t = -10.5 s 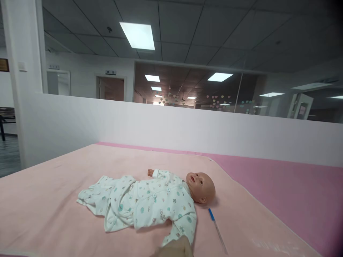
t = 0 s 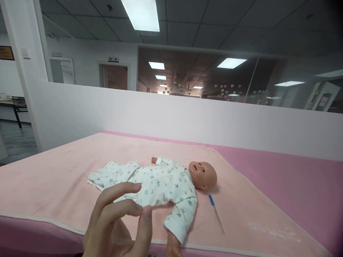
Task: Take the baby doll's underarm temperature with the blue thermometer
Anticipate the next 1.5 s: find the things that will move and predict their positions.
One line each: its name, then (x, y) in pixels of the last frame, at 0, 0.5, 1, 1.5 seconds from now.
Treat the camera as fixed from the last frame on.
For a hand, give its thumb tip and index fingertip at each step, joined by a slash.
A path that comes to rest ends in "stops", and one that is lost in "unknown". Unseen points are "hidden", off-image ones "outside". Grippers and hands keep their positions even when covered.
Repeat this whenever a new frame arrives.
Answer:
left hand: (145, 200)/(141, 214) (146, 199)/(144, 211) (145, 200)/(142, 217) (145, 197)/(146, 197)
right hand: (207, 174)/(216, 176) (199, 172)/(204, 168) (199, 168)/(203, 166) (202, 169)/(212, 169)

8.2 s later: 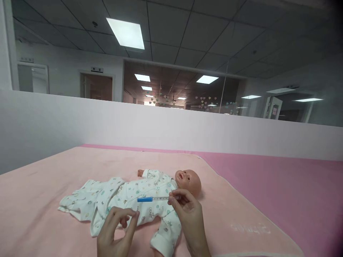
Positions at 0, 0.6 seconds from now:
left hand: (137, 214)/(133, 220) (137, 199)/(134, 203)

